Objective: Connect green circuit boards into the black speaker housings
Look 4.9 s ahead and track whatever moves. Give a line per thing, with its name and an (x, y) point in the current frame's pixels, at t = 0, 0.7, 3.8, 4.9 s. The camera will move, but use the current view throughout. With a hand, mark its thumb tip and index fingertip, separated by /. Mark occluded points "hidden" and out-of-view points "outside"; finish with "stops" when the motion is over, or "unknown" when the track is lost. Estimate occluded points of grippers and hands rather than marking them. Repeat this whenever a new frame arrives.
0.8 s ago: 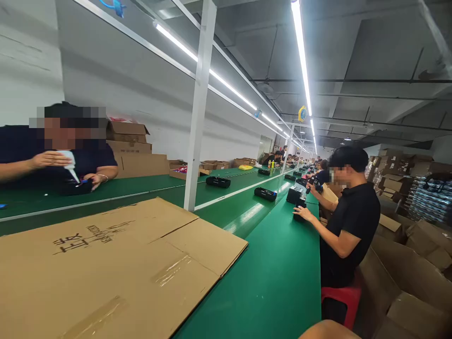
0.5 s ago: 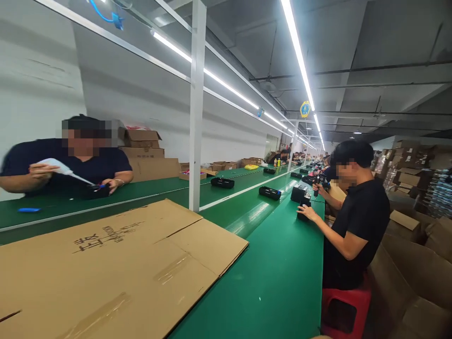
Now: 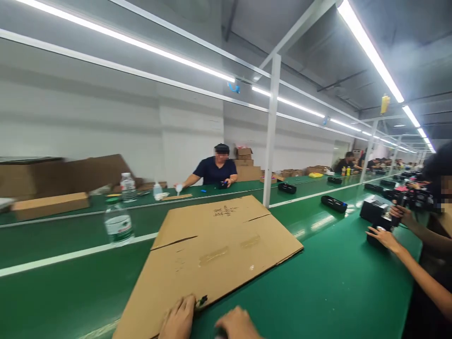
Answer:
green circuit board: hidden (192, 289) hidden (171, 312)
black speaker housing: (222, 185) (222, 185) (248, 319) (250, 314)

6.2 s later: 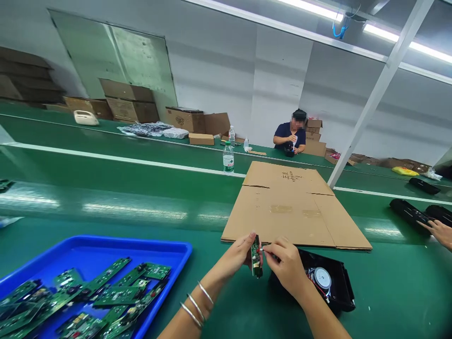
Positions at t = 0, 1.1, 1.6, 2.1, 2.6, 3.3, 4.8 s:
green circuit board: (256, 257) (249, 266) (266, 272) (295, 255) (294, 255) (298, 262) (289, 252)
left hand: (258, 230)/(261, 248) (265, 236)/(267, 249) (279, 271)/(279, 256) (300, 258)/(295, 249) (299, 258)/(296, 248) (302, 265)/(305, 258) (291, 256)/(288, 248)
right hand: (267, 251)/(261, 256) (259, 258)/(252, 258) (329, 276)/(309, 281) (307, 257)/(303, 257) (307, 263)/(304, 271) (302, 271)/(302, 276) (304, 268)/(300, 266)

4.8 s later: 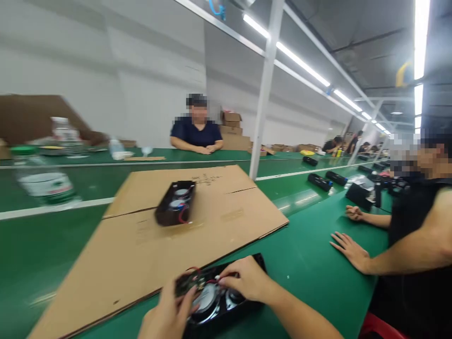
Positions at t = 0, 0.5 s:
left hand: (191, 287)/(189, 277) (201, 290)/(200, 280)

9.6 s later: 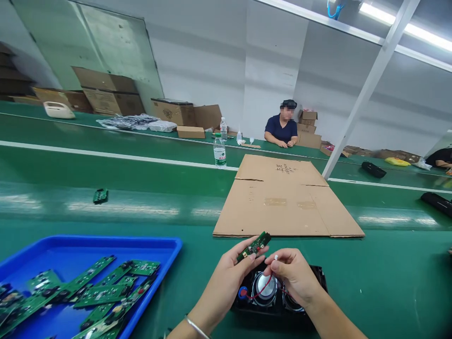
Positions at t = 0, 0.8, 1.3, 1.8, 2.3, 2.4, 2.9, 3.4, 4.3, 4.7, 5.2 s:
green circuit board: (254, 248) (265, 257) (267, 258) (268, 258) (243, 258) (240, 271) (265, 272) (262, 269) (266, 271) (268, 273) (257, 273)
left hand: (260, 250)/(260, 236) (270, 263)/(274, 247) (269, 266)/(273, 249) (268, 264)/(274, 251) (253, 268)/(248, 246) (251, 278)/(246, 255) (274, 286)/(274, 265) (269, 278)/(270, 271) (274, 279)/(276, 281) (273, 279)/(278, 279) (261, 282)/(263, 281)
right hand: (269, 265)/(267, 265) (274, 261)/(269, 272) (274, 261)/(272, 275) (275, 253)/(271, 246) (295, 283)/(302, 288) (305, 300)/(318, 311) (296, 275)/(292, 281) (278, 288)/(276, 291) (278, 286)/(276, 287) (277, 284)/(272, 278) (276, 275)/(269, 264)

